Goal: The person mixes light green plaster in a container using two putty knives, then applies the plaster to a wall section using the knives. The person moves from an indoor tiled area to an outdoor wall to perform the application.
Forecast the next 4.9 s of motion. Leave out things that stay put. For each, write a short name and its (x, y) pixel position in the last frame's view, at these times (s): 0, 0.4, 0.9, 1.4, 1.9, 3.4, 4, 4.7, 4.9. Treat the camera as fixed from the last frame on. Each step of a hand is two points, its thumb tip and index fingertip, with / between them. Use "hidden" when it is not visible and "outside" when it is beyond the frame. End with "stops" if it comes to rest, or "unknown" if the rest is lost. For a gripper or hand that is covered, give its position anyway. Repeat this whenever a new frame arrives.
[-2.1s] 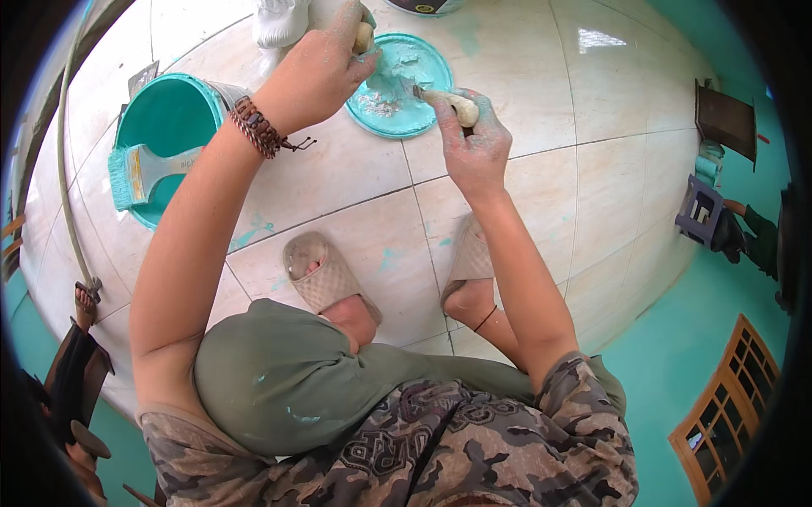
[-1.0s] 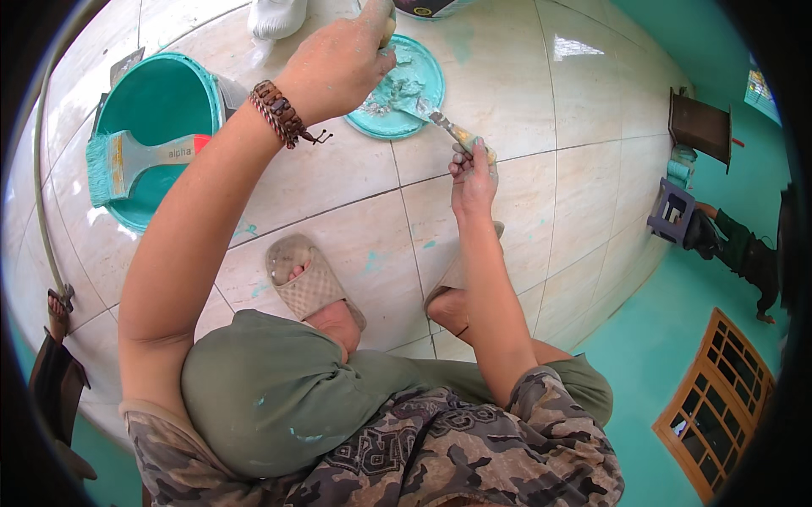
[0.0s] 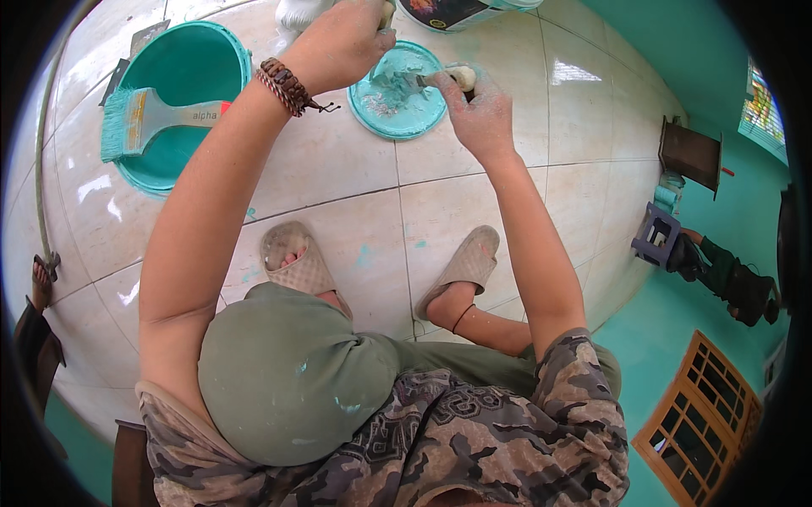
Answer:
narrow putty knife with cream handle: (438, 80) (416, 66) (410, 86) (429, 89) (421, 81) (422, 86) (451, 78) (465, 145) (453, 151)
wide putty knife with cream handle: (386, 19) (385, 18) (409, 12) (431, 19) (430, 18) stops
left hand: (389, 29)/(376, 9) (382, 28)/(374, 10) (400, 21)/outside (411, 36)/(421, 15) (410, 33)/(417, 12) (410, 27)/(414, 7) stops
right hand: (438, 78)/(449, 74) (416, 72)/(423, 56) (424, 101)/(407, 79) (441, 104)/(435, 83) (421, 86)/(428, 71) (424, 95)/(434, 79) (454, 80)/(465, 74) (494, 157)/(482, 160) (485, 169)/(470, 168)

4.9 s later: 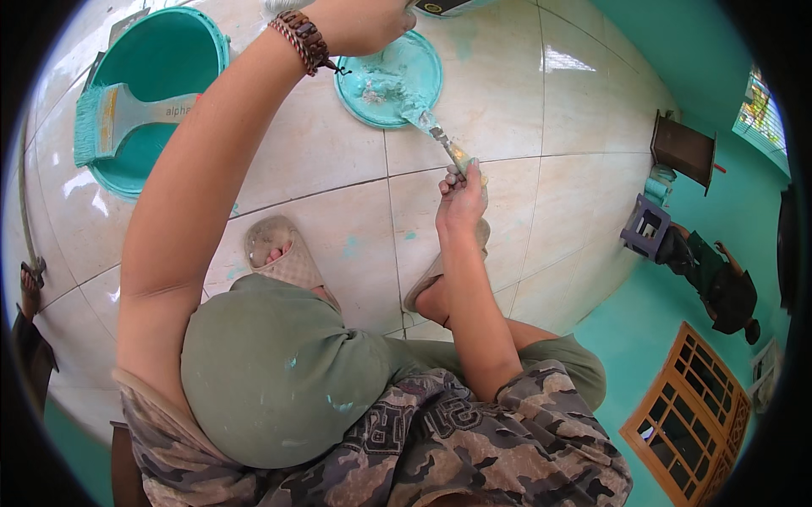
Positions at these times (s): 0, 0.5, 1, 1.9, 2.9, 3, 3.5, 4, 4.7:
narrow putty knife with cream handle: (444, 141) (441, 99) (449, 57) (448, 59) (475, 87) (470, 84) (448, 61) (444, 59) (445, 97)
wide putty knife with cream handle: outside (420, 0) outside (406, 24) (390, 24) (389, 24) (408, 23) (411, 25) (399, 27)
left hand: (402, 9)/outside (408, 13)/outside (405, 0)/outside (423, 24)/(399, 10) (395, 6)/outside (395, 9)/outside (423, 23)/(405, 0) (425, 28)/(407, 5) (407, 21)/(389, 2)
right hand: (477, 159)/(462, 158) (459, 105)/(467, 103) (456, 52)/(464, 60) (459, 52)/(463, 60) (487, 96)/(491, 88) (477, 94)/(491, 83) (460, 79)/(468, 60) (448, 73)/(456, 54) (458, 124)/(461, 99)

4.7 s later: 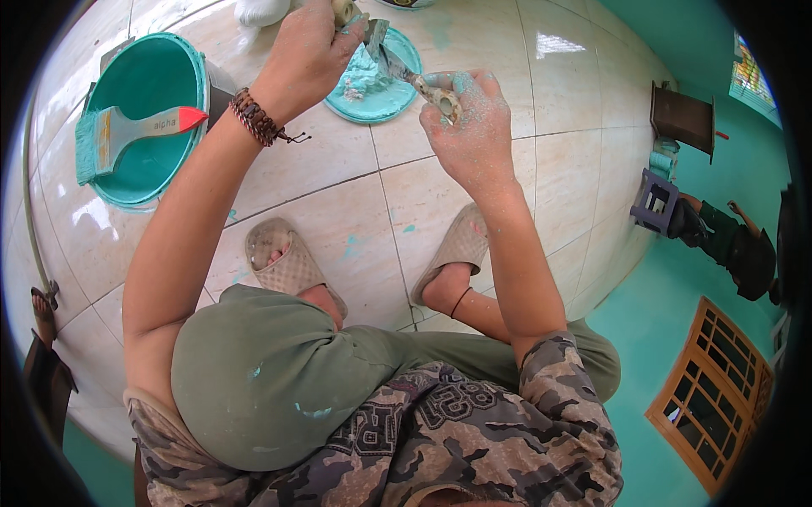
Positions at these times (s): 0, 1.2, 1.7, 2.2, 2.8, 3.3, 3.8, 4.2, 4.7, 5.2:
narrow putty knife with cream handle: (417, 84) (420, 79) (423, 71) (450, 77) (429, 71) (421, 83) (423, 64) (420, 69) (457, 84) (430, 83)
wide putty knife with cream handle: (359, 23) (347, 36) (356, 36) (353, 27) (358, 32) (353, 34) (361, 35) (358, 37) stops
left hand: (365, 15)/(346, 1) (351, 26)/(337, 11) (357, 29)/(344, 11) (356, 24)/(339, 5) (364, 28)/(348, 4) (359, 37)/(341, 14) (366, 38)/(352, 14) (366, 38)/(350, 17) (360, 33)/(342, 11) (360, 43)/(350, 18)
right hand: (434, 108)/(434, 83) (431, 96)/(440, 75) (433, 85)/(438, 71) (463, 96)/(468, 82) (427, 85)/(445, 78) (419, 98)/(439, 91) (421, 83)/(436, 68) (418, 85)/(432, 72) (485, 96)/(473, 105) (457, 86)/(447, 97)

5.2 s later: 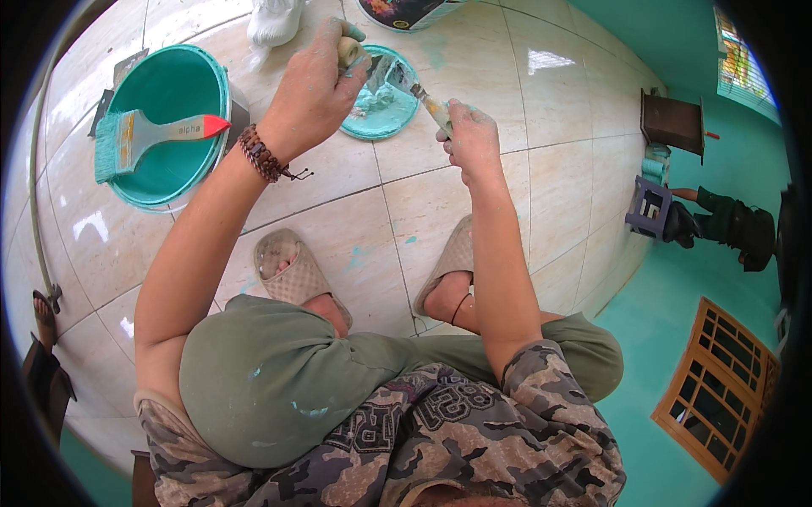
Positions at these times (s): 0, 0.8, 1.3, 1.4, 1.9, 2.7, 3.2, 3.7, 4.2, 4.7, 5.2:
narrow putty knife with cream handle: (426, 100) (431, 106) (427, 91) (415, 95) (424, 89) (444, 86) (422, 60) (391, 71) (377, 74) (435, 138) (386, 166)
wide putty knife with cream handle: (359, 61) (379, 119) (381, 124) (382, 124) (379, 129) (353, 100) (334, 63) (348, 43) (341, 32) stops
left hand: (365, 64)/(356, 41) (365, 176)/(388, 161) (367, 182)/(389, 169) (367, 182)/(389, 168) (363, 188)/(385, 173) (340, 151)/(357, 134) (342, 68)/(332, 47) (357, 45)/(345, 24) (354, 36)/(342, 16) stops
right hand: (451, 102)/(442, 113) (444, 114)/(452, 117) (434, 92)/(445, 96) (422, 94)/(435, 96) (433, 89)/(444, 93) (458, 92)/(471, 92) (417, 62)/(432, 49) (392, 77)/(397, 63) (384, 84)/(379, 70) (462, 140)/(459, 140) (399, 186)/(396, 183)

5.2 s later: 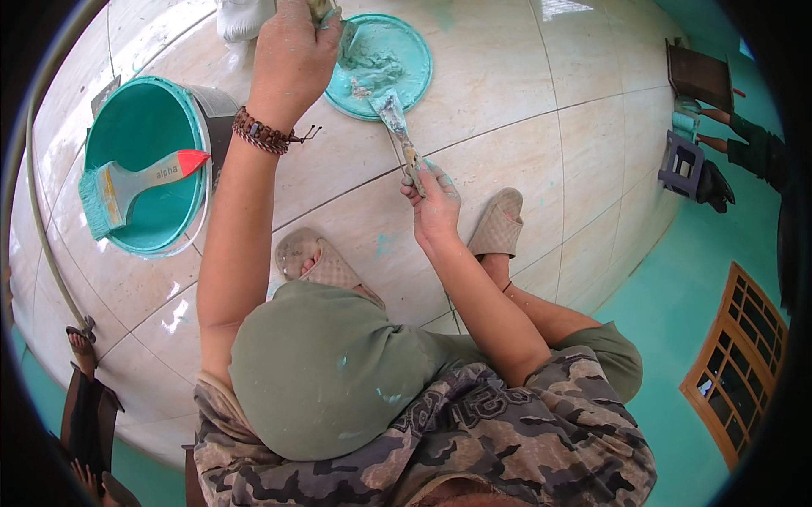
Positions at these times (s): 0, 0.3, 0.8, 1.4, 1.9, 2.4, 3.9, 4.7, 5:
narrow putty knife with cream handle: (405, 144) (437, 117) (416, 66) (433, 64) (425, 75) (420, 85) (467, 104) (479, 87) (481, 83)
wide putty knife with cream handle: (326, 15) (326, 14) (331, 15) (329, 17) (336, 19) (334, 19) (343, 12) hidden hidden
left hand: (332, 10)/outside (334, 14)/outside (337, 13)/outside (336, 16)/outside (346, 19)/outside (342, 17)/outside (349, 10)/outside (341, 11)/outside (343, 12)/outside
right hand: (422, 166)/(419, 161) (455, 139)/(456, 135) (419, 62)/(441, 55) (428, 66)/(447, 58) (423, 66)/(444, 58) (421, 93)/(432, 76) (483, 115)/(485, 117) (498, 93)/(490, 96) (497, 90)/(491, 92)

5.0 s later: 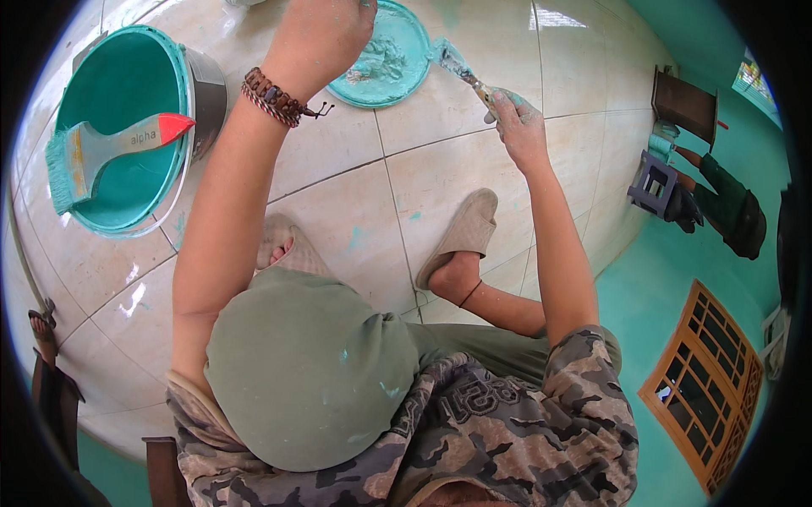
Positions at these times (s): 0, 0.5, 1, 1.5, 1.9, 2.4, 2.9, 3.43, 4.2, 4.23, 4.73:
narrow putty knife with cream handle: (477, 86) (456, 129) (444, 128) (415, 120) (429, 123) (424, 111) (418, 129) (430, 115) (430, 89) (432, 89) (415, 44)
right hand: (493, 95)/(485, 96) (474, 138)/(462, 138) (459, 139)/(458, 144) (423, 133)/(434, 148) (448, 125)/(451, 147) (443, 114)/(447, 135) (435, 145)/(438, 142) (443, 136)/(449, 117) (439, 104)/(446, 93) (441, 102)/(449, 91) (421, 55)/(432, 44)

